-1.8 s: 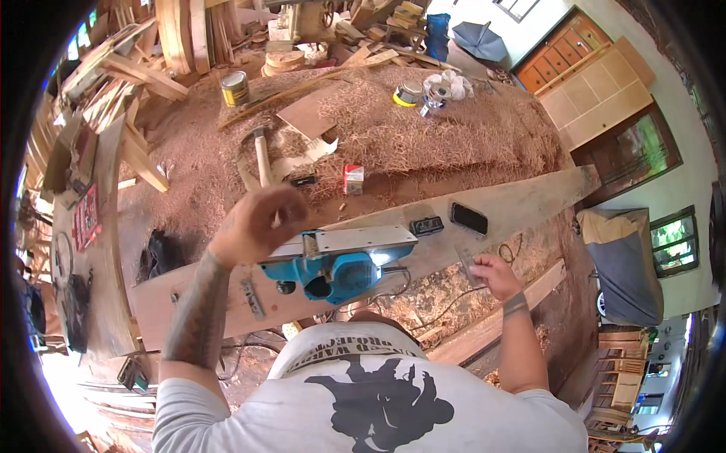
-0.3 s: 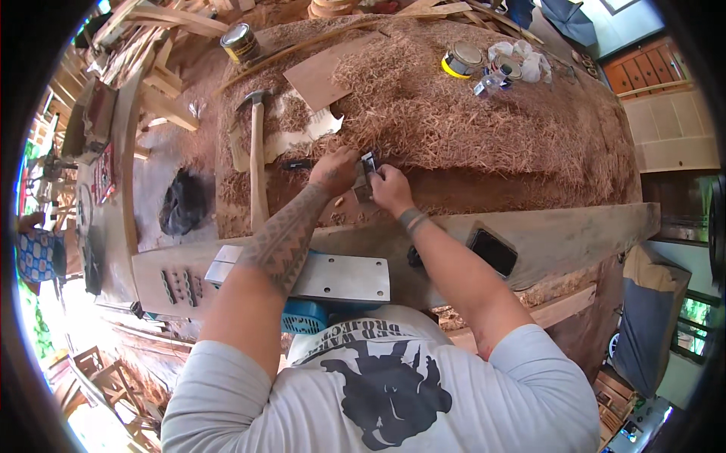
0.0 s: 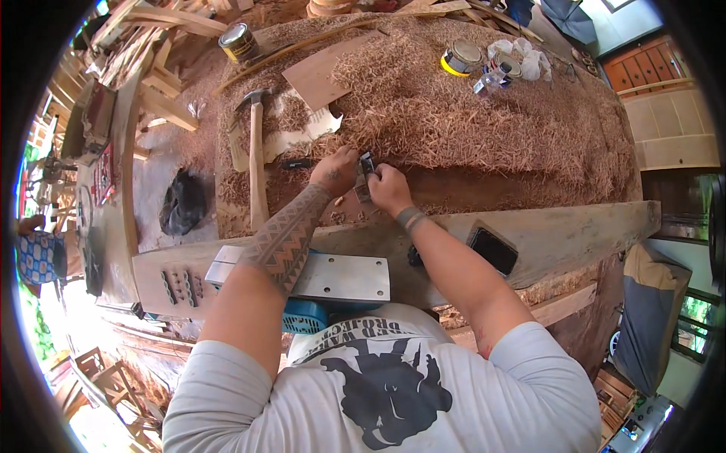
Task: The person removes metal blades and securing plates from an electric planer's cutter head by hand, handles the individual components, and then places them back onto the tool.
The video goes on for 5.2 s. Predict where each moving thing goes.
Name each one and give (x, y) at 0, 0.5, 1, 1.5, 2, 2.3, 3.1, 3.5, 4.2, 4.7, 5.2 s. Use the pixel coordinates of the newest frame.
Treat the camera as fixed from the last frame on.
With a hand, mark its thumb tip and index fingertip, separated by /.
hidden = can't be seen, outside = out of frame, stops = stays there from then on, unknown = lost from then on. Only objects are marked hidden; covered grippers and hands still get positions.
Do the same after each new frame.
slotted metal planer blade: (368, 168) (368, 164) (370, 159) (371, 171) (365, 166) (365, 162) (367, 165) (376, 149) (407, 177) (317, 265) (182, 343)
left hand: (354, 165)/(353, 161) (357, 167)/(355, 164) (362, 169)/(360, 165) (360, 168)/(358, 164) (360, 169)/(359, 164) (360, 168)/(358, 165) (362, 170)/(361, 165) (361, 165)/(358, 162) (324, 179)/(322, 171) (302, 251)/(306, 249) (174, 342)/(172, 309)
right hand: (372, 173)/(377, 177) (370, 169)/(376, 173) (372, 163)/(376, 166) (370, 179)/(374, 169) (369, 166)/(371, 166) (371, 162)/(372, 162) (370, 170)/(372, 168) (378, 155)/(384, 160) (412, 184)/(408, 195) (323, 286)/(334, 281) (181, 341)/(188, 347)

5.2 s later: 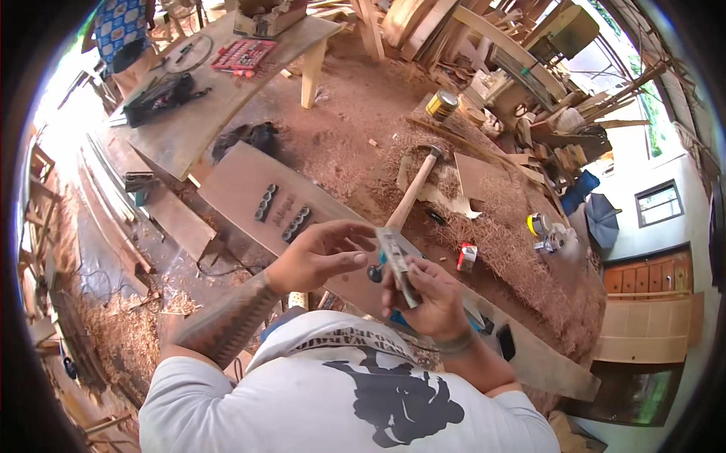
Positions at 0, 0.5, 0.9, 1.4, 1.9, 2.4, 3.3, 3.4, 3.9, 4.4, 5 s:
slotted metal planer blade: (399, 267) (346, 241) (351, 273) (352, 285) (363, 299) (368, 298) (375, 270) (379, 268) (374, 271) (372, 298) (379, 301)
left hand: (369, 260)/(381, 233) (324, 236)/(328, 228) (319, 270)/(331, 245) (323, 286)/(328, 265) (325, 276)/(329, 265) (324, 286)/(335, 278) (342, 279)/(355, 272) (351, 285)/(363, 269) (347, 278)/(367, 254) (332, 272)/(348, 244) (334, 270)/(344, 240)
right hand: (419, 265)/(393, 274) (393, 291)/(358, 267) (368, 288)/(366, 279) (361, 299)/(367, 284) (370, 319)/(371, 284) (381, 326)/(374, 298) (394, 305)/(386, 280) (393, 306)/(388, 279) (390, 303)/(384, 280) (390, 291)/(382, 292) (381, 302)/(387, 284)

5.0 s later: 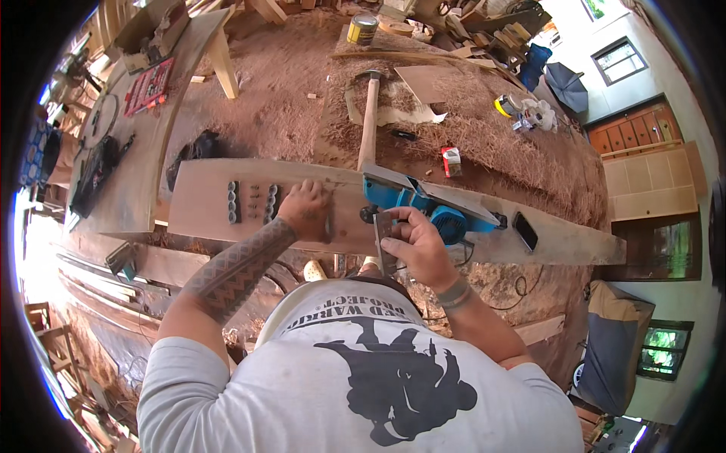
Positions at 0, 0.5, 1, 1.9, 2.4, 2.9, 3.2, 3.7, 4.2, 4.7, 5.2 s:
slotted metal planer blade: (385, 242) (372, 257) (340, 247) (328, 224) (325, 225) (326, 229) (327, 236) (327, 242) (327, 244) (324, 224) (327, 214)
slotted metal planer blade: (327, 223) (318, 234) (304, 250) (313, 251) (322, 244) stops
left hand: (329, 233)/(324, 199) (303, 228)/(327, 221) (303, 253)/(297, 247) (315, 245)/(304, 250) (315, 248)/(315, 252) (315, 251)/(320, 254) stops
right hand: (387, 242)/(385, 222) (376, 252)/(372, 233) (350, 257)/(336, 234) (331, 237)/(325, 207) (330, 236)/(327, 208) (329, 240)/(327, 225) (330, 252)/(328, 235) (337, 263)/(328, 239) (336, 264)/(326, 238) (328, 244)/(324, 220) (326, 234)/(328, 222)

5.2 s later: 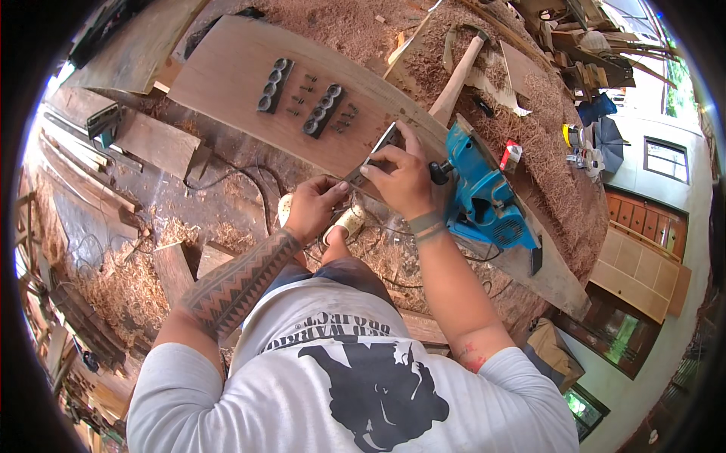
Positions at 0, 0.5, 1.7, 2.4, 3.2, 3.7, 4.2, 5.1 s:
slotted metal planer blade: (380, 146) (376, 152) (365, 189) (398, 231) (434, 327) (434, 331) (437, 341) (451, 347)
left hand: (344, 184)/(345, 190) (341, 186)/(344, 190) (341, 185)/(346, 190) (375, 213)/(401, 225) (454, 342)/(453, 317) (444, 343)/(467, 300) (433, 356)/(468, 325) (437, 347)/(435, 345)
right hand: (368, 169)/(377, 156) (365, 177)/(372, 164) (369, 219)/(358, 190) (419, 320)/(429, 148) (412, 410)/(508, 242) (409, 412)/(478, 284) (421, 419)/(466, 292) (518, 323)/(433, 281)

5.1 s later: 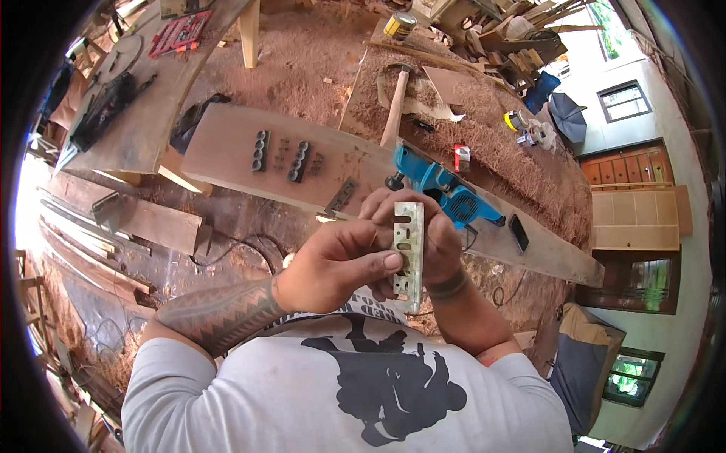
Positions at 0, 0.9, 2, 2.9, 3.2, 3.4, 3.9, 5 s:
slotted metal planer blade: (407, 257) (408, 282) (402, 261) (408, 180) (454, 159) (475, 148) (482, 144) (475, 149)
left hand: (395, 257)/(400, 265) (387, 278)/(404, 285) (384, 255)/(396, 268) (398, 171)/(407, 178) (444, 147)/(454, 152) (458, 143)/(469, 144) (472, 137)/(475, 144) (455, 131)/(465, 142)
right hand: (440, 219)/(379, 217) (443, 255)/(394, 248) (419, 327)/(380, 221) (468, 184)/(463, 153) (478, 197)/(469, 125) (485, 187)/(476, 115) (482, 177)/(486, 109) (482, 181)/(477, 109)

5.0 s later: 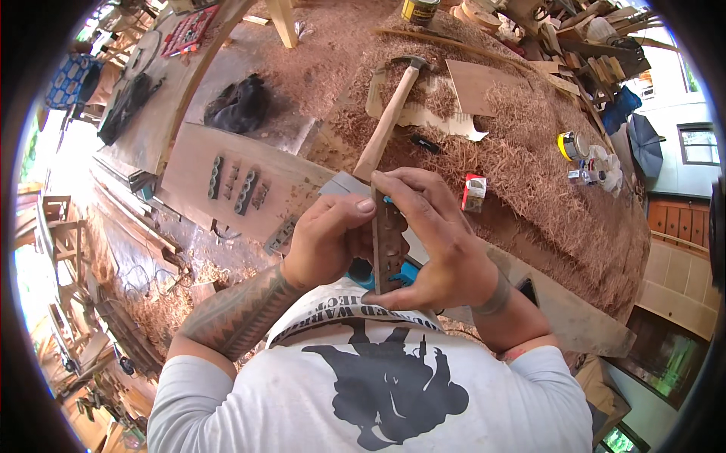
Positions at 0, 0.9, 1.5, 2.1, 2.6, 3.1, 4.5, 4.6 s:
blue electric planer: (397, 251) (397, 251) (396, 248) (381, 246) (383, 248) (386, 245) (378, 249) (376, 250)
slotted metal planer blade: (386, 240) (391, 232) (443, 218) (420, 223) (433, 239) (409, 245) (350, 248) (349, 246)
left hand: (361, 202)/(395, 213) (382, 277)/(408, 213) (373, 182)/(356, 172) (338, 217)/(323, 198) (332, 229)/(326, 190) (346, 246)/(323, 195) (341, 246)/(327, 195) (339, 238)/(329, 199)
right hand: (380, 293)/(384, 175) (386, 284)/(391, 174) (435, 240)/(439, 194) (408, 251)/(420, 191) (404, 283)/(448, 194) (386, 286)/(425, 199) (348, 284)/(353, 225) (346, 282)/(353, 221)

